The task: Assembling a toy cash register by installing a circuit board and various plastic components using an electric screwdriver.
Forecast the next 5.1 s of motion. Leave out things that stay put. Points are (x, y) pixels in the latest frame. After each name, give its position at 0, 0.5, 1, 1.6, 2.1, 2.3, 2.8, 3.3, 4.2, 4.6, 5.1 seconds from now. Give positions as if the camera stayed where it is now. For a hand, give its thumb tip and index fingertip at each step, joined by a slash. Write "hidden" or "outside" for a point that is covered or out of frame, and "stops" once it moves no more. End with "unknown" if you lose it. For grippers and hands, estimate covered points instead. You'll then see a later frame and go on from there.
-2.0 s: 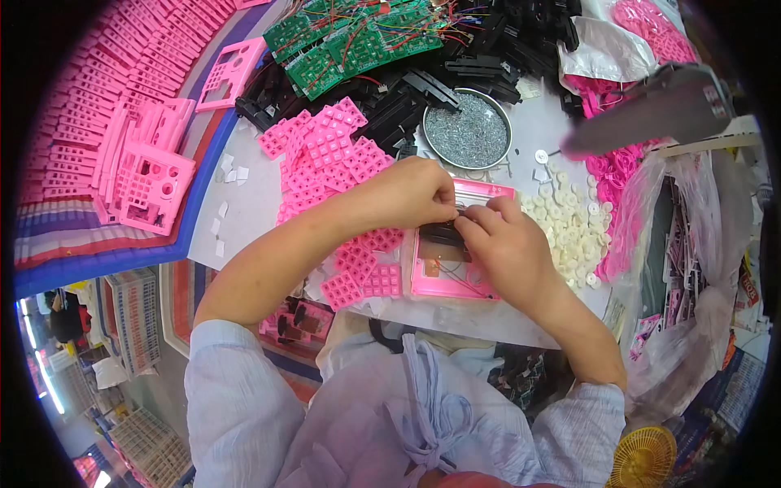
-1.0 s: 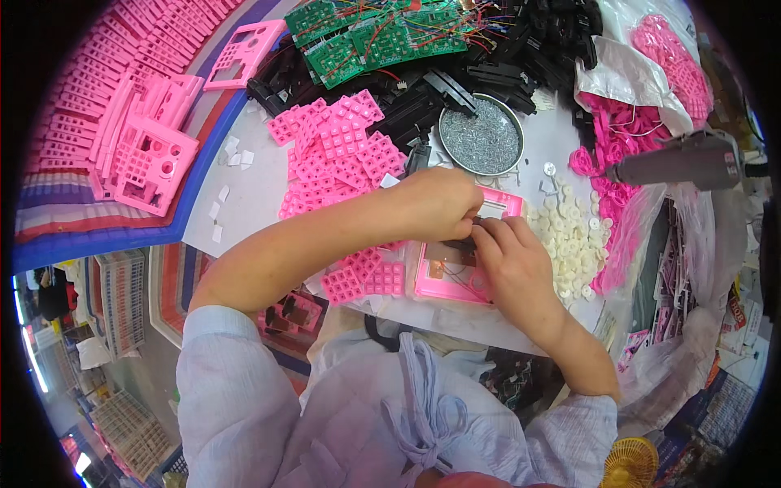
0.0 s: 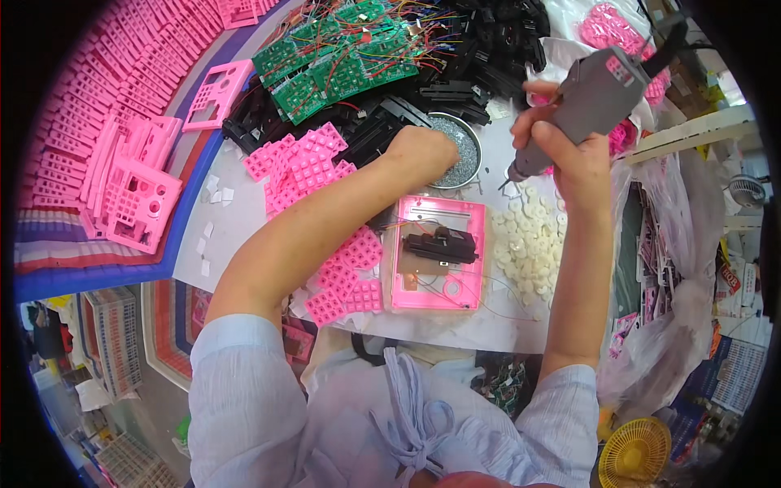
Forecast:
grey electric screwdriver: (583, 107) (599, 283) (593, 286) (559, 256) (546, 281) (536, 283) (599, 111) (599, 111) (576, 212) (575, 146) (597, 267)
black plastic roller mechanism: (441, 246) (441, 246) (441, 246) (434, 250) (429, 251) (429, 252) (445, 248) (447, 212) (441, 214) stops
left hand: (446, 162)/(437, 158) (447, 270)/(452, 264) (448, 273)/(447, 263) (431, 271)/(433, 237) (434, 270)/(436, 239) (430, 272)/(431, 243) (431, 271)/(433, 233) (427, 261)/(425, 211) (438, 167)/(428, 162) (450, 160)/(436, 155) (454, 266)/(458, 255)
right hand: (534, 125)/(531, 85) (530, 288)/(543, 240) (517, 290)/(534, 244) (472, 246)/(487, 220) (450, 252)/(461, 241) (437, 258)/(456, 241) (469, 266)/(460, 226) (466, 197)/(479, 203) (572, 178)/(532, 122) (506, 165)/(506, 126) (541, 274)/(541, 230)

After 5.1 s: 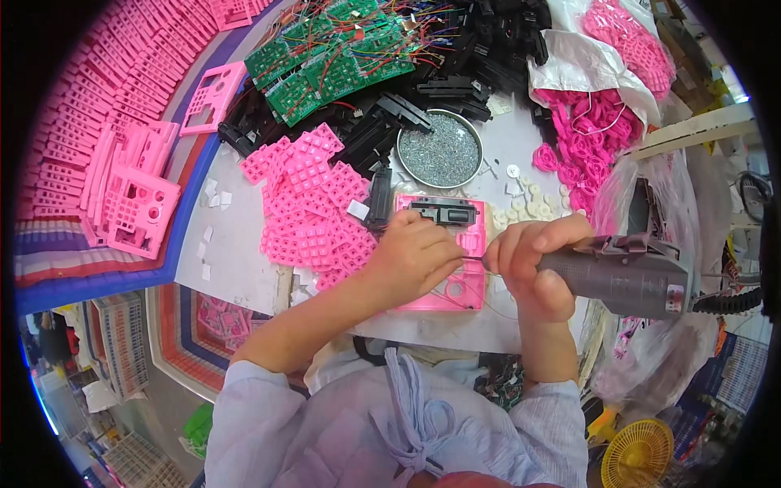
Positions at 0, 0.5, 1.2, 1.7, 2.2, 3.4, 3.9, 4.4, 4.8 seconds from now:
grey electric screwdriver: (602, 274) (587, 197) (568, 144) (651, 104) stops
pink panel with fitted circuit board: (439, 254) (439, 254) (439, 256) (211, 365) hidden hidden hidden hidden hidden
black plastic roller mechanism: (442, 213) (453, 214) (459, 215) (197, 332) hidden hidden hidden hidden hidden
pink plastic front panel: (212, 99) (212, 99) (212, 99) (212, 99) (212, 99) (226, 86) (225, 127) (383, 245) (449, 272)
printed cartoon faceplate card: hidden hidden hidden hidden hidden hidden (657, 252) (636, 262) (443, 289)
dark pink plastic knob: hidden hidden hidden (553, 163) (454, 267) (459, 265) (459, 265) (459, 265) hidden
left hand: (454, 267)/(459, 255) (449, 229)/(453, 210) (455, 228)/(459, 204) (200, 351)/(209, 314) (353, 324)/(355, 302) (214, 95)/(189, 81) (183, 161)/(184, 143) (347, 257)/(343, 223) (408, 275)/(410, 244)
right hand: (542, 282)/(542, 234) (519, 185)/(530, 170) (505, 157)/(496, 126) (552, 164)/(556, 162) (472, 270)/(474, 263) (524, 287)/(524, 281) (668, 267)/(673, 266) (671, 297)/(666, 297) (502, 274)/(508, 260)

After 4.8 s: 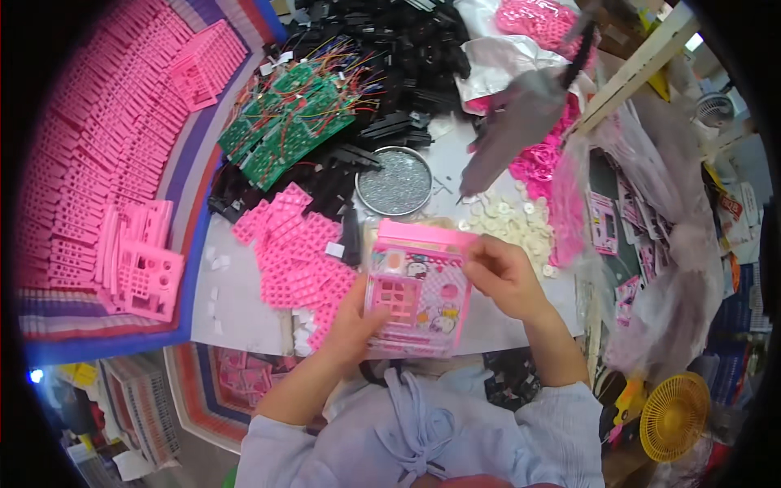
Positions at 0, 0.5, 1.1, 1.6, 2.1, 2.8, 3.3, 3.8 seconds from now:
pink plastic front panel: (417, 283) (399, 271) (394, 276) (390, 278) (391, 283) (382, 284) (381, 290) (397, 276)
printed cartoon faceplate card: (416, 299) (385, 285) (383, 289) (383, 295) (381, 299) (375, 300) (376, 302) (392, 285)
left hand: (385, 294)/(385, 269) (371, 287)/(330, 245) (381, 296)/(330, 247) (377, 303)/(328, 252) (375, 306)/(329, 254) (367, 307)/(323, 256) (317, 258)/(331, 252) (338, 258)/(351, 267)
right hand: (464, 273)/(468, 260) (415, 293)/(417, 247) (405, 296)/(414, 255) (401, 309)/(413, 259) (405, 313)/(410, 258) (396, 314)/(403, 254) (405, 321)/(403, 262) (431, 327)/(423, 280)

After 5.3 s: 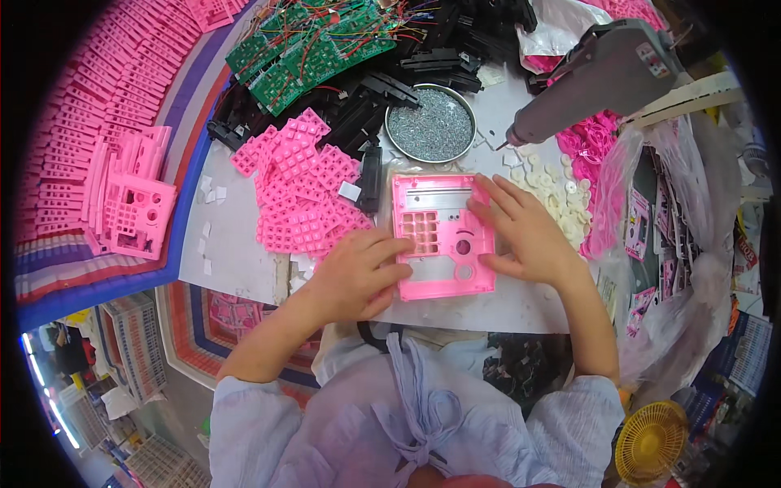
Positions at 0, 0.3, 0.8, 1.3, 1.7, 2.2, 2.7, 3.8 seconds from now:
grey electric screwdriver: (598, 81) (598, 81) (598, 81) (598, 81) (598, 81) (598, 81) (598, 81) (614, 211)
small white plastic disc: hidden hidden (545, 236) (516, 268) (454, 304) (458, 245) hidden hidden
left hand: (383, 285)/(402, 268) (386, 264)/(397, 250) (427, 294)/(435, 257) (443, 307)/(448, 288) (450, 306)/(451, 318) (434, 279)/(436, 251) (432, 280)/(437, 253) (463, 214)/(455, 209)
right hand: (484, 256)/(473, 201) (477, 252)/(473, 200) (532, 245)/(534, 227) (509, 282)/(513, 270) (466, 315)/(467, 299) (466, 242)/(468, 233) (463, 238)/(466, 226) (536, 229)/(550, 167)

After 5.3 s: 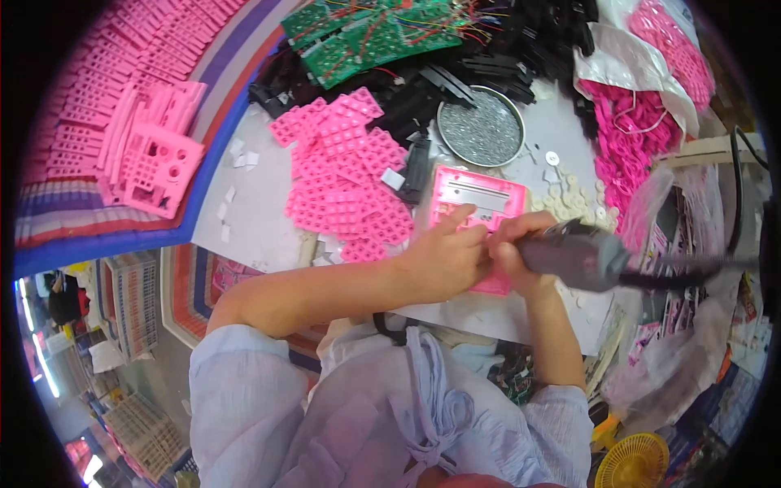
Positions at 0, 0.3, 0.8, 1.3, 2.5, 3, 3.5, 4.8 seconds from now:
grey electric screwdriver: (565, 255) (644, 259) (680, 81) stops
pink keypad button sheet: hidden hidden (355, 211) (474, 213) hidden hidden hidden (451, 225)
green and brown wired circuit board: hidden hidden hidden hidden (346, 45) (377, 36) (385, 28) (437, 24)
left hand: (472, 273)/(481, 260) (414, 240)/(417, 216) (365, 223)/(352, 219) (405, 265)/(408, 231) (346, 39)/(333, 41) (380, 32)/(357, 27) (390, 21)/(372, 22) (386, 62)/(385, 69)
right hand: (496, 247)/(515, 228) (581, 248)/(596, 205) (540, 246)/(591, 224) (478, 227)/(480, 213) (431, 299)/(445, 221) (433, 296)/(442, 226) (436, 292)/(441, 227) (448, 30)/(431, 33)

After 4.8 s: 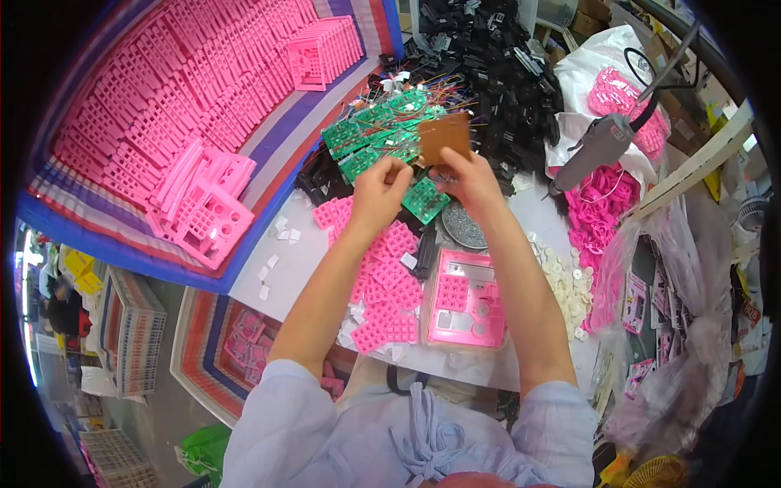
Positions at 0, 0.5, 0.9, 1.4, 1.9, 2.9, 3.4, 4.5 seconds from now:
green and brown wired circuit board: (444, 139) (432, 218) (403, 276) (401, 264) (424, 268) (411, 266) (439, 308) (461, 296)
left hand: (408, 168)/(407, 173) (413, 226)/(420, 205) (386, 255)/(422, 241) (389, 241)/(417, 244) (382, 238)/(410, 235) (387, 268)/(419, 268) (435, 319)/(449, 310) (432, 366)/(443, 336)
right hand: (451, 144)/(440, 146) (429, 240)/(431, 209) (476, 275)/(474, 257) (454, 272)/(452, 257) (454, 289)/(450, 268) (461, 298)/(450, 295) (492, 313)/(472, 324) (463, 292)/(461, 277)

